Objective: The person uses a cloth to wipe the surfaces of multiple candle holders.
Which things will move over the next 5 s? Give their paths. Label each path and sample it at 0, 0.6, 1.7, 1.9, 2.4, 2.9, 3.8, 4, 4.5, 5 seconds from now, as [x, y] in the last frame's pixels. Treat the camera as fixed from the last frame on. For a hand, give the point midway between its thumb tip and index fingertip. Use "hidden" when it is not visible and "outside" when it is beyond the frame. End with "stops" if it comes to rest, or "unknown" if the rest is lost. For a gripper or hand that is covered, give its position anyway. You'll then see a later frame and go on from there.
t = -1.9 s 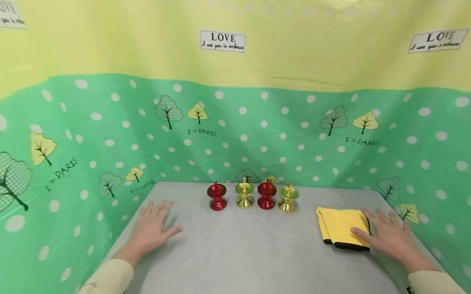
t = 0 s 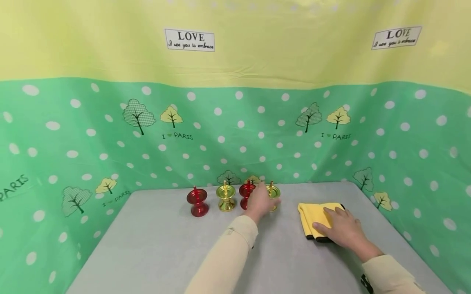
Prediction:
gold candle holder: [273, 195] [267, 212] [212, 214] [229, 220] [230, 226] [231, 226] [213, 224] [225, 229] [226, 238] [233, 226]
yellow cloth with black trim: [322, 220] [321, 221] [317, 205] [259, 209] [251, 233] [267, 224] [283, 225] [255, 232] [246, 234] [246, 231]
left hand: [269, 192] [265, 204] [216, 215] [233, 220] [239, 230] [241, 228] [220, 215] [228, 216] [233, 227] [236, 218]
right hand: [318, 219] [310, 217] [312, 196] [258, 208] [240, 227] [240, 230] [270, 208] [249, 220] [238, 240] [239, 237]

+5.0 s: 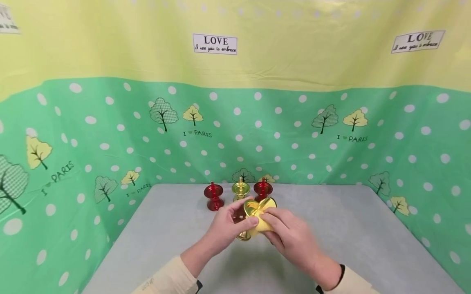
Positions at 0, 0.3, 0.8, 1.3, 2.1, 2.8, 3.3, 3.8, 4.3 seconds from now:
gold candle holder: [251, 217] [246, 227] [249, 222] [247, 232] [261, 197] stops
yellow cloth with black trim: [265, 220] [267, 224] [270, 220] [268, 230] [277, 204] [275, 218] [273, 213] [274, 211] [277, 216]
left hand: [254, 211] [251, 214] [252, 206] [253, 218] [256, 206] [254, 202] [253, 200] [251, 196] [250, 198]
right hand: [258, 227] [262, 227] [263, 224] [262, 237] [272, 209] [270, 200] [270, 198] [271, 198] [271, 194]

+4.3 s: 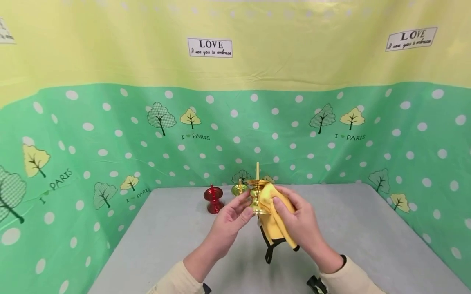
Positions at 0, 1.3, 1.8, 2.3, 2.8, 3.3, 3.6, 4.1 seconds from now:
gold candle holder: [258, 196] [256, 201] [252, 204] [252, 203] [253, 208] [254, 207] [253, 214] [250, 215]
yellow cloth with black trim: [276, 216] [278, 216] [271, 213] [267, 216] [267, 222] [267, 227] [273, 233] [267, 233]
left hand: [249, 199] [252, 205] [249, 198] [248, 196] [248, 202] [251, 204] [250, 210] [247, 209]
right hand: [270, 195] [268, 199] [263, 208] [261, 216] unknown

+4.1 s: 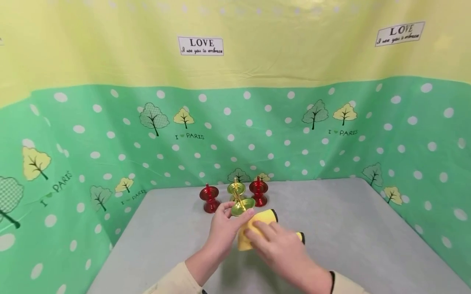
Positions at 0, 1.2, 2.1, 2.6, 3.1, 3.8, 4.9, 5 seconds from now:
gold candle holder: [244, 212] [252, 217] [290, 194] stops
red candle holder: [259, 192] [259, 192] [259, 192] [259, 192] [259, 192] [256, 188] [249, 209] [248, 210]
yellow cloth with black trim: [261, 230] [315, 242] [348, 243] [344, 246] [341, 243] [338, 243] [281, 207] [277, 210]
left hand: [242, 207] [251, 211] [289, 194] [290, 194] [287, 204] [254, 191] [257, 215] [259, 217]
right hand: [247, 235] [298, 218] [334, 216] [329, 221] [327, 217] [323, 218] [274, 213] [267, 216]

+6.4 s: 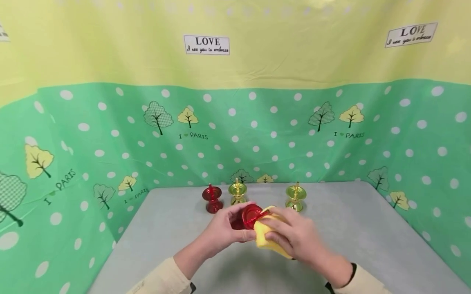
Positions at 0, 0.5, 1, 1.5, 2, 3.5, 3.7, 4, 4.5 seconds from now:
red candle holder: [249, 219] [254, 229] [253, 231] [256, 231] [255, 215] [263, 220] [259, 220] [258, 218] [257, 213]
yellow cloth with black trim: [272, 234] [285, 231] [287, 240] [282, 228] [285, 234] [285, 209] [282, 211] [281, 214] [271, 217]
left hand: [255, 217] [257, 223] [256, 228] [258, 224] [258, 211] [256, 209] [259, 208] [258, 207] [250, 198]
right hand: [260, 229] [269, 219] [266, 226] [265, 217] [272, 213] [278, 216] [273, 219] [267, 225] [265, 218]

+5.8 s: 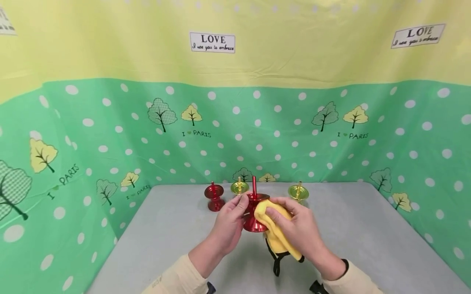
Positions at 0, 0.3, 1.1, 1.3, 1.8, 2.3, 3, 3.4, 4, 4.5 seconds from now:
red candle holder: [254, 212] [253, 211] [259, 212] [256, 213] [258, 213] [254, 218] [258, 215] [258, 214] [258, 212] [262, 219]
yellow cloth with black trim: [278, 229] [269, 221] [284, 228] [274, 225] [273, 229] [279, 236] [284, 232] [283, 238] [283, 240] [278, 231]
left hand: [249, 196] [250, 195] [253, 200] [255, 200] [254, 202] [253, 204] [256, 203] [255, 202] [256, 202] [259, 205]
right hand: [265, 209] [259, 214] [267, 208] [262, 214] [262, 216] [265, 215] [267, 212] [268, 222] [269, 227] [270, 244]

